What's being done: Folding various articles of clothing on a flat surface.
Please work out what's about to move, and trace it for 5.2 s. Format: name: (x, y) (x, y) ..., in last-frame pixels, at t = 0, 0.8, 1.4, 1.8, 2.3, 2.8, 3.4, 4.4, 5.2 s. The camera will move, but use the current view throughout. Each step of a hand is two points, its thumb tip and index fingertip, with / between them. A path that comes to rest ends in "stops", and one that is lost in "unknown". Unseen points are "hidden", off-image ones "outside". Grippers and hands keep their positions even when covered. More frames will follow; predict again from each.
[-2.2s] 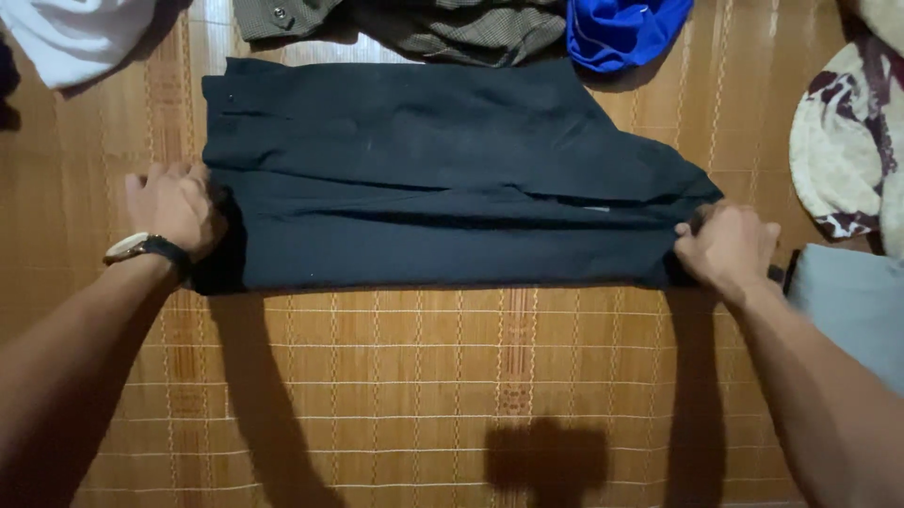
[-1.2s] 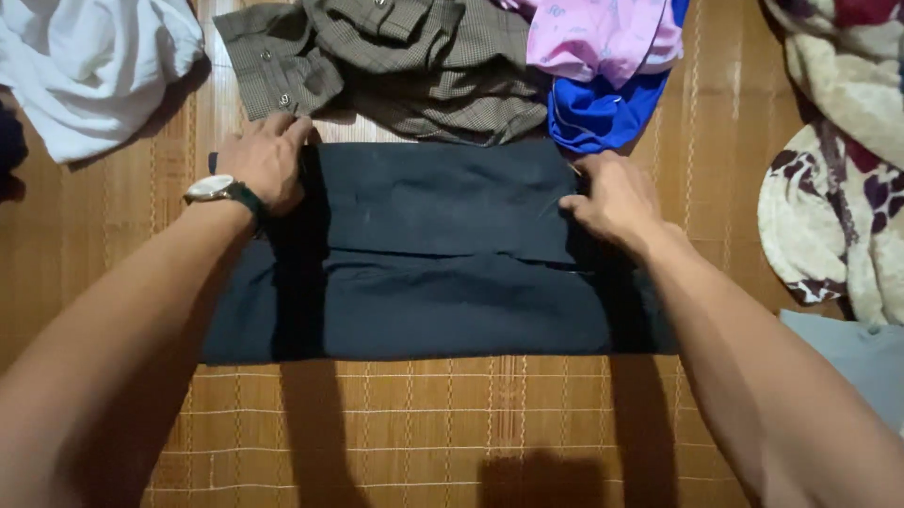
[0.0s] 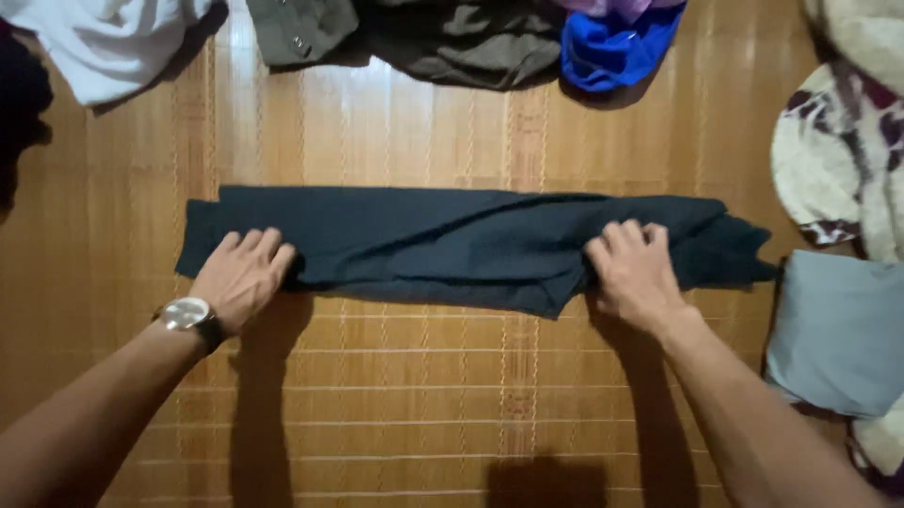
dark navy garment: (459, 247) (449, 252) (467, 246) (467, 245) (460, 246) (454, 250) (446, 235) (464, 256) (526, 248)
left hand: (264, 274)/(274, 253) (245, 205)/(244, 189) (356, 297)/(364, 237) (376, 304)/(374, 227) (375, 258)/(376, 248) (359, 299)/(367, 278) (339, 257)/(304, 189) (242, 241)/(158, 236) (466, 271)/(442, 233)
right hand: (607, 275)/(601, 247) (709, 210)/(723, 230) (572, 267)/(597, 194) (527, 275)/(560, 205) (507, 273)/(512, 260) (518, 300)/(515, 290) (571, 246)/(622, 197) (584, 252)/(628, 213) (581, 251)/(629, 212)

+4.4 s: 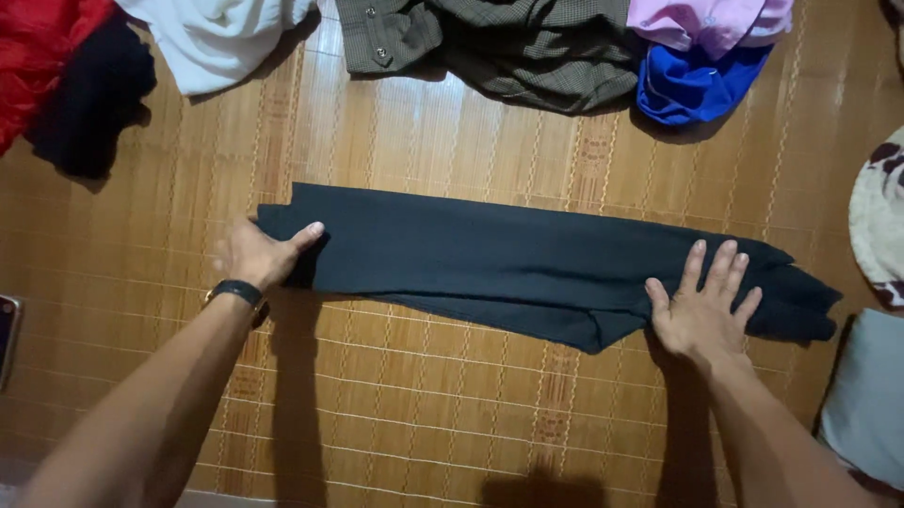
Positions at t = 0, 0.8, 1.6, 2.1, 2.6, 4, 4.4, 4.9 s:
dark navy garment: (530, 268) (595, 268) (618, 252) (548, 265) (517, 249) (563, 273) stops
left hand: (322, 230)/(248, 216) (534, 284)/(513, 243) (514, 303)/(529, 229) (656, 360)/(643, 257) (533, 261)/(553, 284) (553, 247)/(544, 193) (559, 193)/(543, 196) (537, 304)/(573, 245)
right hand: (654, 279)/(707, 244) (650, 277)/(709, 243) (540, 285)/(577, 229) (753, 279)/(766, 295) (597, 290)/(609, 256) (625, 284)/(643, 287) (601, 268)/(603, 290) (561, 274)/(616, 233)

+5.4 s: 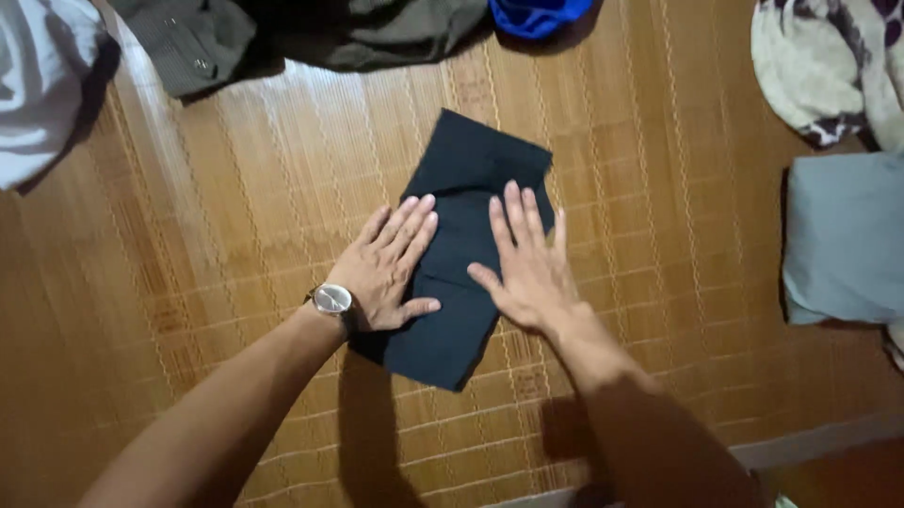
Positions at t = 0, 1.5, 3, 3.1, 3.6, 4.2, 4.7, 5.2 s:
dark navy garment: (455, 251) (472, 193) (480, 210) (491, 212) (512, 246) (508, 256) (483, 260) (475, 261)
left hand: (438, 314)/(430, 223) (429, 178)/(417, 209) (469, 229)/(396, 188) (480, 252)/(419, 202) (523, 210)/(534, 189) (525, 227)/(524, 216) (485, 226)/(508, 193) (501, 206)/(498, 197)
right hand: (471, 274)/(502, 206) (541, 191)/(517, 197) (573, 159)/(588, 133) (599, 179)/(604, 168) (557, 200)/(565, 192) (546, 226)/(532, 224) (508, 232)/(505, 196) (501, 228)/(502, 203)

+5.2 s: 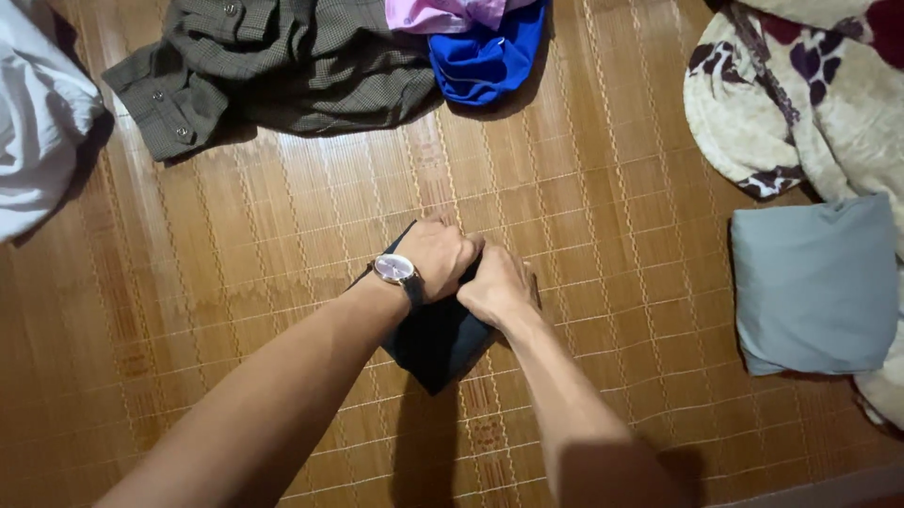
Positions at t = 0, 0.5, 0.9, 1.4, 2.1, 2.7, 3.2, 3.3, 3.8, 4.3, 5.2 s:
left hand: (465, 262)/(464, 253) (457, 283)/(469, 251) (460, 288)/(471, 258) (458, 287)/(460, 257) (462, 289)/(461, 251) (449, 273)/(389, 233) (445, 268)/(386, 235) (445, 269)/(387, 237) (446, 271)/(387, 234) (450, 271)/(389, 234) (449, 271)/(394, 242)
right hand: (465, 283)/(468, 258) (468, 296)/(467, 268) (468, 293)/(459, 265) (474, 291)/(465, 269) (471, 289)/(468, 277) (456, 289)/(478, 277) stops

